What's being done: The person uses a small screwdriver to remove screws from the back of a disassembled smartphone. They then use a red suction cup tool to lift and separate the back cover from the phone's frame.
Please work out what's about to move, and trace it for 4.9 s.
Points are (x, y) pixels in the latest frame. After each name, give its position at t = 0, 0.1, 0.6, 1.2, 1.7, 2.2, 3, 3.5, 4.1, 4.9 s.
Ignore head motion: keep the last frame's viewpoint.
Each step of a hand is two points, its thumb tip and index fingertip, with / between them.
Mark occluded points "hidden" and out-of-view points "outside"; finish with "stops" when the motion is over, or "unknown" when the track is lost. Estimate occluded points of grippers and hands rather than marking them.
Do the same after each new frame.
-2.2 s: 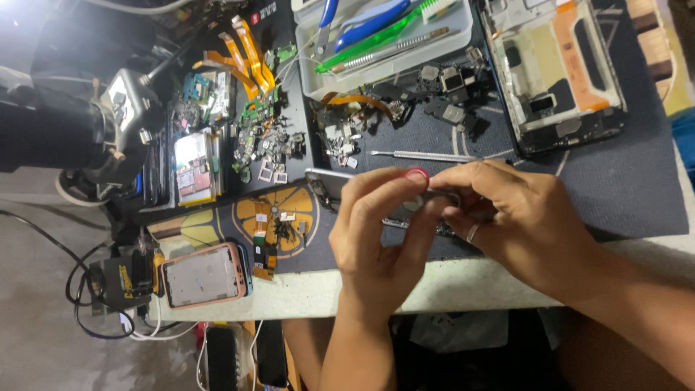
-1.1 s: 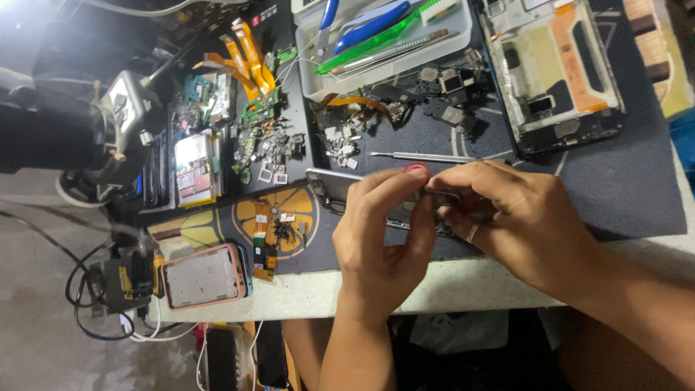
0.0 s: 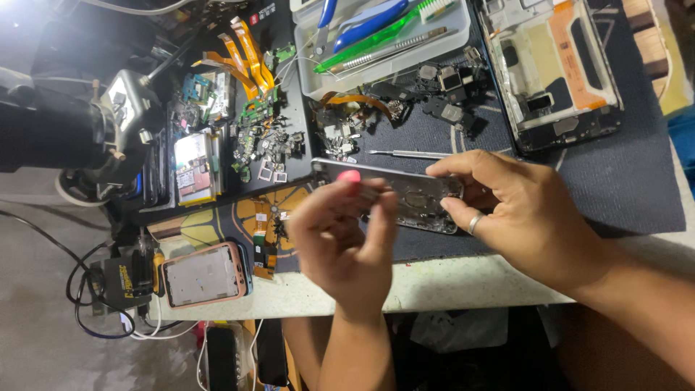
small screwdriver with red cap: (369, 187) (341, 195) (351, 192) (372, 190) (319, 209) (394, 293) (416, 284) (414, 288) stops
left hand: (387, 198)/(339, 183) (354, 197)/(307, 190) (338, 193)/(304, 185) (369, 189)/(328, 178) (322, 215)/(289, 196) (392, 272)/(394, 250) (411, 270)/(418, 242) (412, 269)/(419, 240) (410, 270)/(416, 243) (405, 269)/(416, 241)
right hand: (448, 206)/(436, 174) (452, 205)/(436, 181) (451, 221)/(440, 199) (447, 208)/(439, 193) (454, 230)/(440, 201) (465, 233)/(447, 207) (457, 237)/(442, 208) (456, 233)/(439, 200) stops

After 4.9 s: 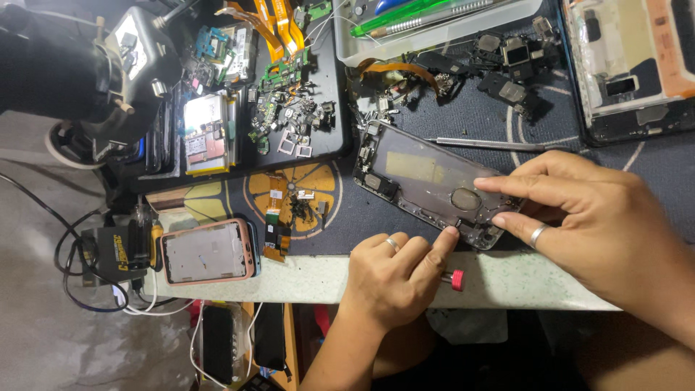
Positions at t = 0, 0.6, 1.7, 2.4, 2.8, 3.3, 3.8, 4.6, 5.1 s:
small screwdriver with red cap: (445, 277) (435, 283) (433, 272) (438, 286) (472, 271) (471, 288) (468, 298) (472, 295) (441, 323)
gray smartphone back housing: (432, 186) (448, 209) (441, 207) (452, 190) (453, 188) (454, 186) (450, 196) (454, 196) (440, 205)
left hand: (435, 256)/(454, 225) (428, 260)/(438, 234) (429, 256)/(439, 241) (445, 245)/(449, 230) (478, 249)/(499, 216) (479, 248)/(496, 218) (468, 264)/(489, 235) (468, 250)/(490, 227) (443, 267)/(451, 254)
right hand: (501, 222)/(484, 183) (515, 267)/(498, 212) (509, 296)/(476, 253) (514, 232)/(507, 202) (514, 235)/(506, 206) (518, 234)/(509, 206) (511, 245)/(503, 215) (513, 249)/(502, 216) (510, 263)/(487, 230)

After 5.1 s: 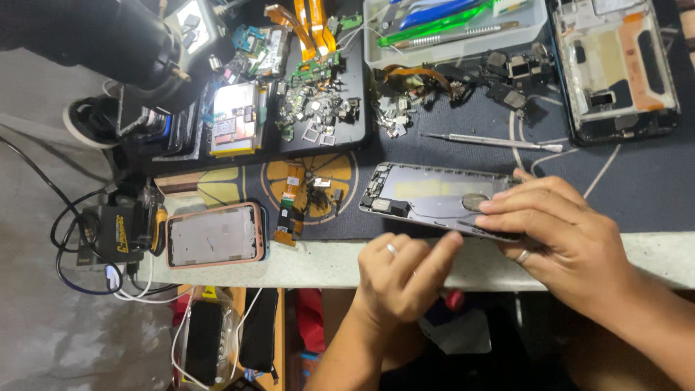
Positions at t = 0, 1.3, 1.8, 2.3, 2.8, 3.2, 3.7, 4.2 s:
small screwdriver with red cap: (444, 295) (452, 269) (453, 269) (454, 267) (452, 266) (453, 267) (456, 268) (462, 274)
small dark flex cable: hidden hidden hidden (498, 219) (536, 206) (565, 183) (572, 172) (563, 169)
left hand: (445, 249)/(456, 232) (447, 243)/(455, 225) (448, 243)/(453, 227) (447, 243)/(452, 227) (444, 244)/(451, 227) (446, 250)/(457, 226) (446, 249)/(461, 225) (467, 243)/(475, 218)
right hand: (500, 251)/(483, 218) (488, 240)/(489, 225) (493, 235)/(497, 218) (501, 226)/(508, 210) (559, 194)/(550, 187) (591, 160)/(572, 166) (597, 145)/(587, 157) (592, 146)/(593, 165)

